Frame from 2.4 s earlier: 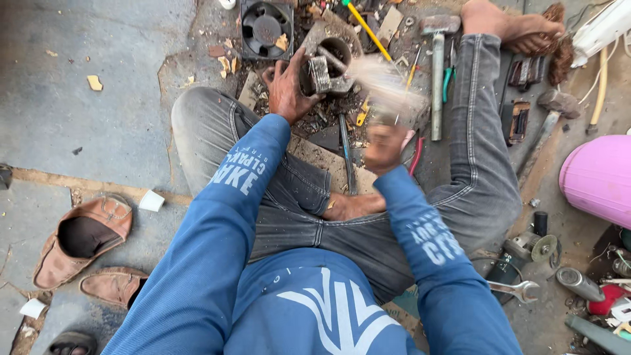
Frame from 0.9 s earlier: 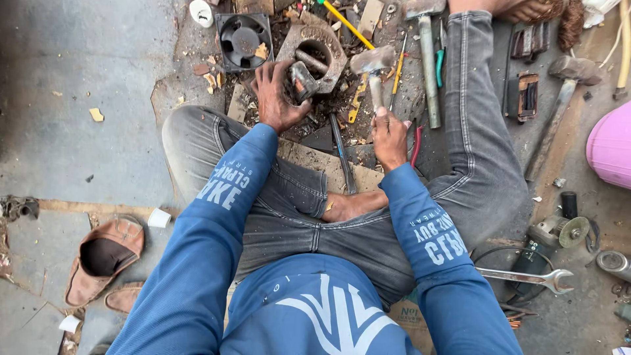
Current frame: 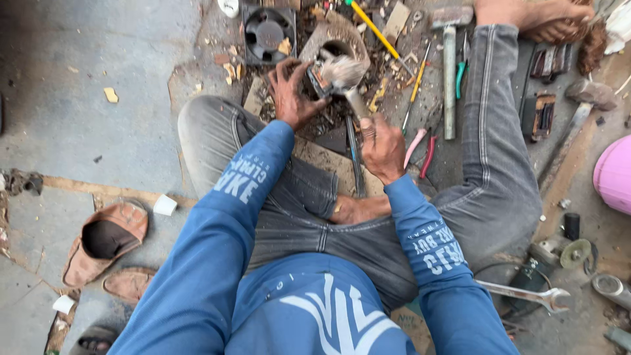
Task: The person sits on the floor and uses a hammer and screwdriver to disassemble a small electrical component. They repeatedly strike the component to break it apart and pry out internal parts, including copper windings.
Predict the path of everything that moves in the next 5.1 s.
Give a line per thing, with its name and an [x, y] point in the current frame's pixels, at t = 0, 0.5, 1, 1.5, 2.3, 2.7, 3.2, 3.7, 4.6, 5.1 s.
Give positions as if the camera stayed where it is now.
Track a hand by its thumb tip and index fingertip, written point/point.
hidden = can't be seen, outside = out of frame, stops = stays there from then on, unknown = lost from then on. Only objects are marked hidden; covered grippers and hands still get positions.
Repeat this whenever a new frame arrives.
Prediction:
short sledge hammer with worn metal head: [349, 85] [375, 78] [380, 81] [429, 112] [367, 90] [360, 93] [362, 92] [357, 92] [447, 77] [404, 64]
small metal electrical component with copper windings: [315, 81] [318, 78] [325, 78] [330, 89] [328, 84] [326, 85] [323, 81] stops
left hand: [327, 104]/[312, 61] [327, 96]/[309, 55] [337, 94]/[328, 68] [333, 102]/[328, 67] [332, 97]/[329, 70] [335, 98]/[327, 70] [336, 96]/[326, 69] stops
right hand: [366, 121]/[366, 125] [385, 115]/[378, 130] [386, 119]/[380, 135] [418, 145]/[407, 127] [388, 123]/[393, 128] [380, 123]/[390, 127] [382, 125]/[390, 126] [387, 126]/[386, 128] [425, 127]/[406, 124] [408, 125]/[398, 134]

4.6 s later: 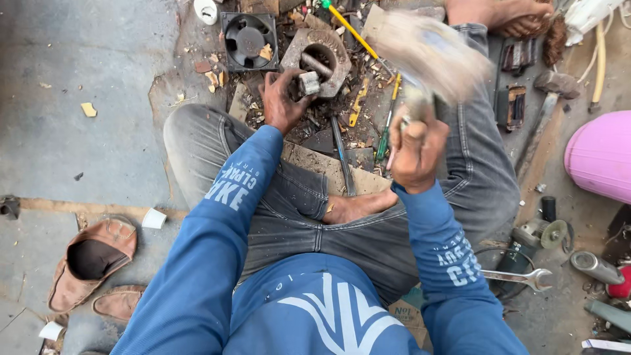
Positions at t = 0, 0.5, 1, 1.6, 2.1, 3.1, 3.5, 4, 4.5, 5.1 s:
short sledge hammer with worn metal head: [424, 75] [382, 64] [362, 79] [358, 85] [349, 89] [360, 71] [358, 21] [331, 29] [356, 53] [346, 66]
left hand: [316, 95]/[307, 70] [317, 94]/[306, 69] [313, 90]/[302, 63] [309, 80]/[295, 59] [304, 96]/[286, 78] [304, 105]/[285, 86] [302, 97]/[281, 80] [307, 97]/[288, 76] [306, 96]/[285, 75] [306, 94]/[283, 74]
right hand: [407, 124]/[388, 122] [390, 123]/[381, 132] [373, 109]/[369, 126] [366, 118]/[369, 137] [357, 121]/[363, 135] [366, 116]/[358, 115] [369, 85]/[363, 91] [352, 81]/[353, 90] [361, 98]/[361, 110] [354, 101]/[352, 112]

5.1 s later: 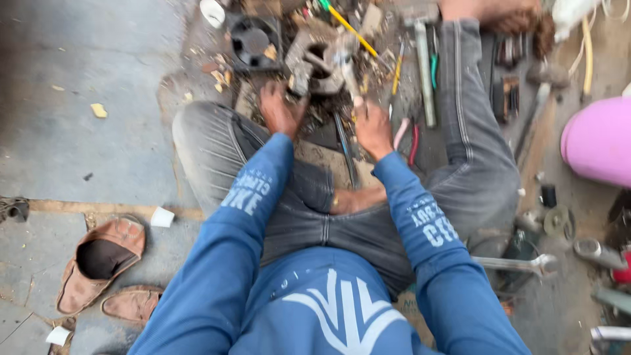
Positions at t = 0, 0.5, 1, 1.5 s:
short sledge hammer with worn metal head: [346, 65] [324, 77] [325, 75] [369, 82]
right hand: [354, 98]/[353, 109] [340, 102]/[344, 105] [342, 97]/[347, 100] [368, 117]/[361, 132]

